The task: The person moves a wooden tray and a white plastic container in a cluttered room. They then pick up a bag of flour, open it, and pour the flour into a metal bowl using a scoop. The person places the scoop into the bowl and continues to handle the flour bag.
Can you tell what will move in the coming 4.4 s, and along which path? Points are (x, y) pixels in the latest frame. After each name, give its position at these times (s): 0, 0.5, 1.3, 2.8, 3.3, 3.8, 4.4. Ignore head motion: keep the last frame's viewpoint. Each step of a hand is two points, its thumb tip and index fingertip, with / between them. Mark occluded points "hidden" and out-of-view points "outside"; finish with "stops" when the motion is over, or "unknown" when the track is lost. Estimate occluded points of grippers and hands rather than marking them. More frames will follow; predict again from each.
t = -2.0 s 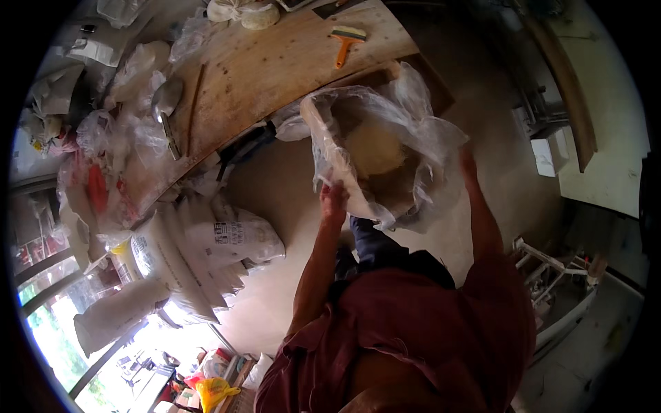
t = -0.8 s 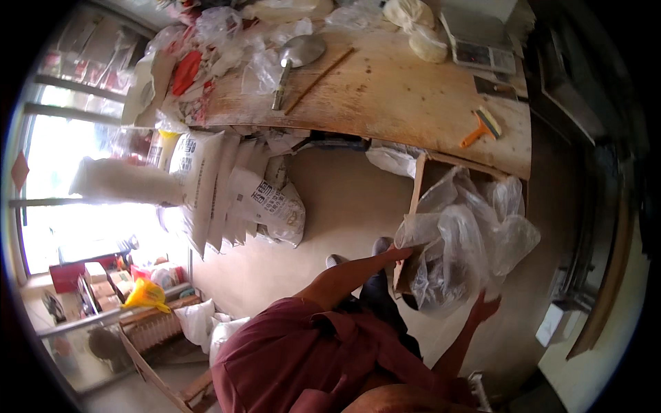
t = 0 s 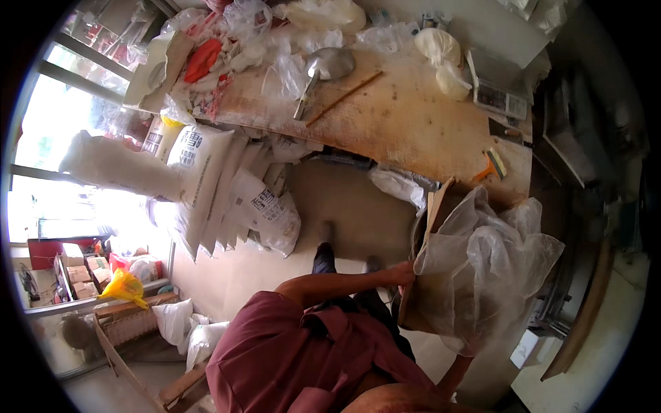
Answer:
cardboard box: (470, 263) (467, 228) (232, 35) hidden hidden hidden hidden
clear plastic liner bag: (487, 263) (491, 226) (213, 18) hidden hidden hidden hidden
wooden stick: (344, 98) (344, 98) (344, 98) (385, 346) (401, 403) outside (442, 396)
left hand: (417, 277)/(423, 275) (399, 240)/(408, 242) (232, 52)/(234, 48) (396, 317)/(397, 318) (421, 380)/(422, 379) (456, 390)/(458, 393) (458, 352)/(457, 351)
right hand: (485, 323)/(485, 321) (476, 331)/(484, 325) (356, 185)/(361, 184) (370, 391)/(368, 386) (373, 408)/(372, 407) (407, 410)/(402, 409) (439, 384)/(437, 384)

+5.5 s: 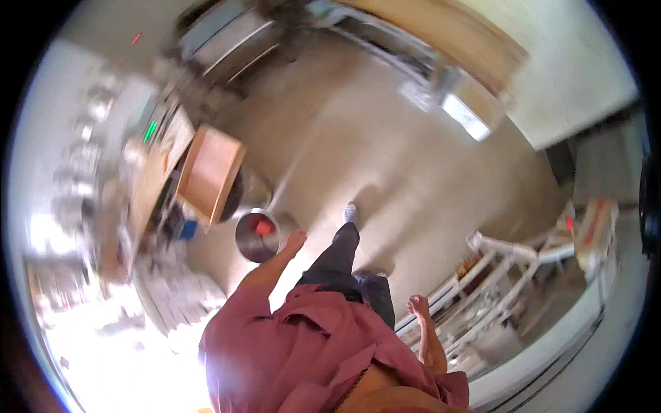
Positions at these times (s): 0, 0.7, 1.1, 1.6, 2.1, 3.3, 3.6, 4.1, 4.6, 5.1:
wooden tray: (210, 173) (210, 173) (211, 174) (239, 159) (367, 189) (400, 407) stops
left hand: (304, 237)/(305, 236) (238, 186)/(246, 184) (243, 186)/(243, 189) (257, 202)/(259, 200) (311, 207)/(317, 206) (340, 211)/(343, 205) (364, 235)/(361, 232) (373, 285)/(373, 280) (299, 350)/(301, 349) (252, 358)/(254, 355)
right hand: (410, 297)/(412, 302) (356, 173)/(358, 175) (343, 178)/(347, 178) (316, 188)/(322, 190) (342, 273)/(376, 269) (382, 380)/(383, 373) (353, 355)/(351, 351) (231, 288)/(233, 287) (218, 273)/(222, 275) (216, 257)/(218, 257)

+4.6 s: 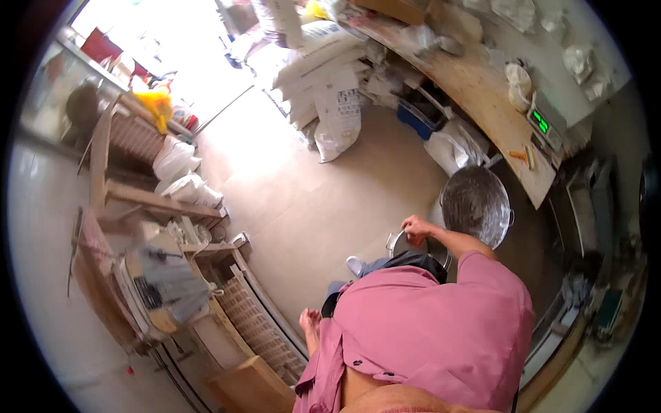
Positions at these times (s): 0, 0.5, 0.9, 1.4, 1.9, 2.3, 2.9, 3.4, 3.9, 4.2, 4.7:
white foam container: hidden hidden outside outside outside outside outside outside (359, 13) (316, 74) (275, 213)
round metal sieve: hidden hidden outside outside outside outside outside outside (363, 39) (320, 82) (284, 204)
left hand: (307, 308)/(309, 309) (282, 236)/(285, 237) (309, 110)/(309, 113) (315, 29)/(318, 32) outside outside outside (360, 18)/(357, 18) (368, 69)/(350, 67) (344, 144)/(324, 150) (360, 248)/(342, 260)
right hand: (409, 231)/(403, 230) (426, 228)/(424, 228) (427, 199)/(425, 200) (457, 117)/(454, 118) (444, 98)/(442, 101) (434, 81)/(431, 83) (439, 74)/(437, 77) outside (383, 54)/(374, 45) (351, 71)/(338, 72) (264, 164)/(267, 172)

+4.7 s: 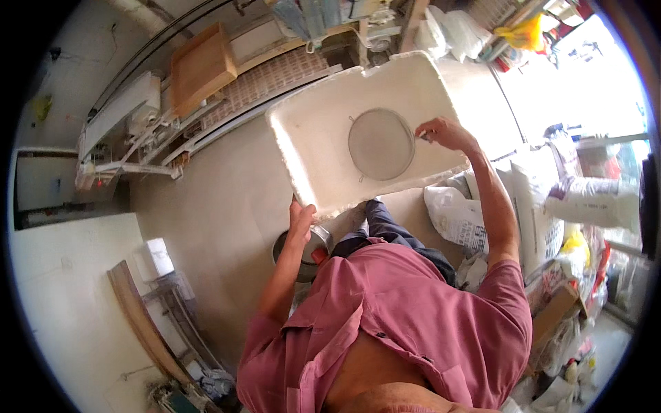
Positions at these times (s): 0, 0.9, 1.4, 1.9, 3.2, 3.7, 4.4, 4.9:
white foam container: (367, 134) (244, 132) (183, 63) (193, 60) (189, 65) stops
round metal sieve: (381, 144) (230, 122) (173, 54) (187, 51) hidden hidden (186, 55) (186, 55)
small metal tray: hidden hidden hidden hidden (387, 27) (394, 59) (368, 128) (290, 105)
left hand: (313, 207)/(308, 185) (245, 217)/(242, 213) (176, 115)/(176, 115) (165, 107)/(175, 108) (282, 106)/(280, 110) (293, 88)/(293, 91) (328, 103)/(329, 110) (262, 102)/(269, 99)
right hand: (431, 135)/(422, 135) (296, 29)/(292, 27) (311, 77)/(310, 78) (352, 124)/(353, 128) (387, 41)/(392, 48) (411, 80)/(410, 80) (381, 162)/(382, 165) (321, 140)/(325, 142)

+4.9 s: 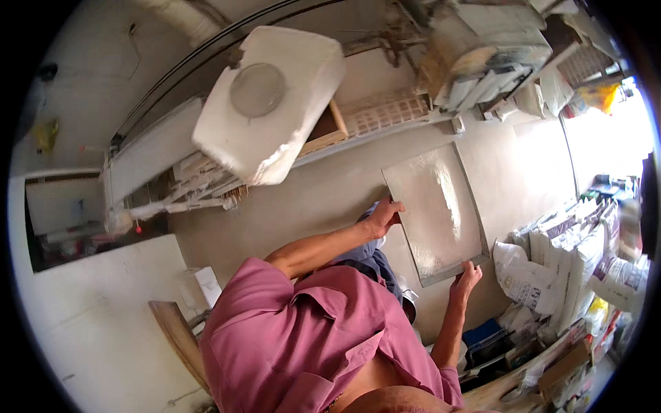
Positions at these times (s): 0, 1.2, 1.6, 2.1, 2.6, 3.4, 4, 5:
small metal tray: (436, 214) (303, 95) (299, 83) (298, 79) (291, 92) (300, 131) (438, 213) (503, 149)
left hand: (404, 206)/(408, 197) (268, 119)/(283, 116) (267, 118)/(277, 118) (248, 119)/(261, 114) (241, 125)/(255, 123) (247, 140)/(270, 138) (405, 223)/(404, 196) (393, 142)/(391, 145)
right hand: (466, 262)/(469, 263) (246, 51)/(276, 25) (237, 36)/(250, 34) (213, 11)/(214, 26) (208, 22)/(208, 34) (289, 69)/(275, 70) (430, 277)/(424, 264) (502, 169)/(499, 171)

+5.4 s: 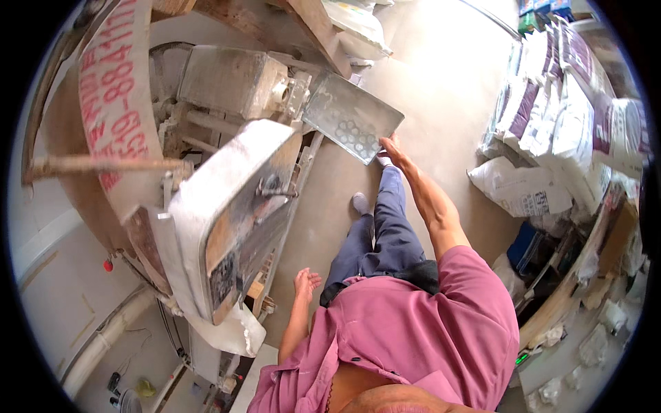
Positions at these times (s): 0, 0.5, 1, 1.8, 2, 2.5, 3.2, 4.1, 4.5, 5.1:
small metal tray: (352, 118) (355, 112) (299, 76) hidden hidden hidden hidden hidden hidden hidden
large metal flour tray: hidden hidden hidden hidden hidden hidden hidden (286, 330) (289, 357) (226, 367)
left hand: (307, 269)/(309, 267) (328, 260)/(329, 256) (334, 266)/(335, 262) (329, 339)/(326, 334) (267, 368)/(260, 362) (223, 354)/(221, 344) (254, 316)/(257, 313) (307, 342)/(306, 342) (310, 377)/(310, 377) (251, 380)/(248, 377)
right hand: (380, 141)/(379, 136) (389, 132)/(384, 128) (332, 139)/(325, 135) (341, 226)/(341, 223) (257, 323)/(248, 312) (204, 338)/(204, 335) (228, 323)/(223, 315) (229, 347)/(227, 343) (217, 344)/(214, 340) (206, 347)/(203, 340)

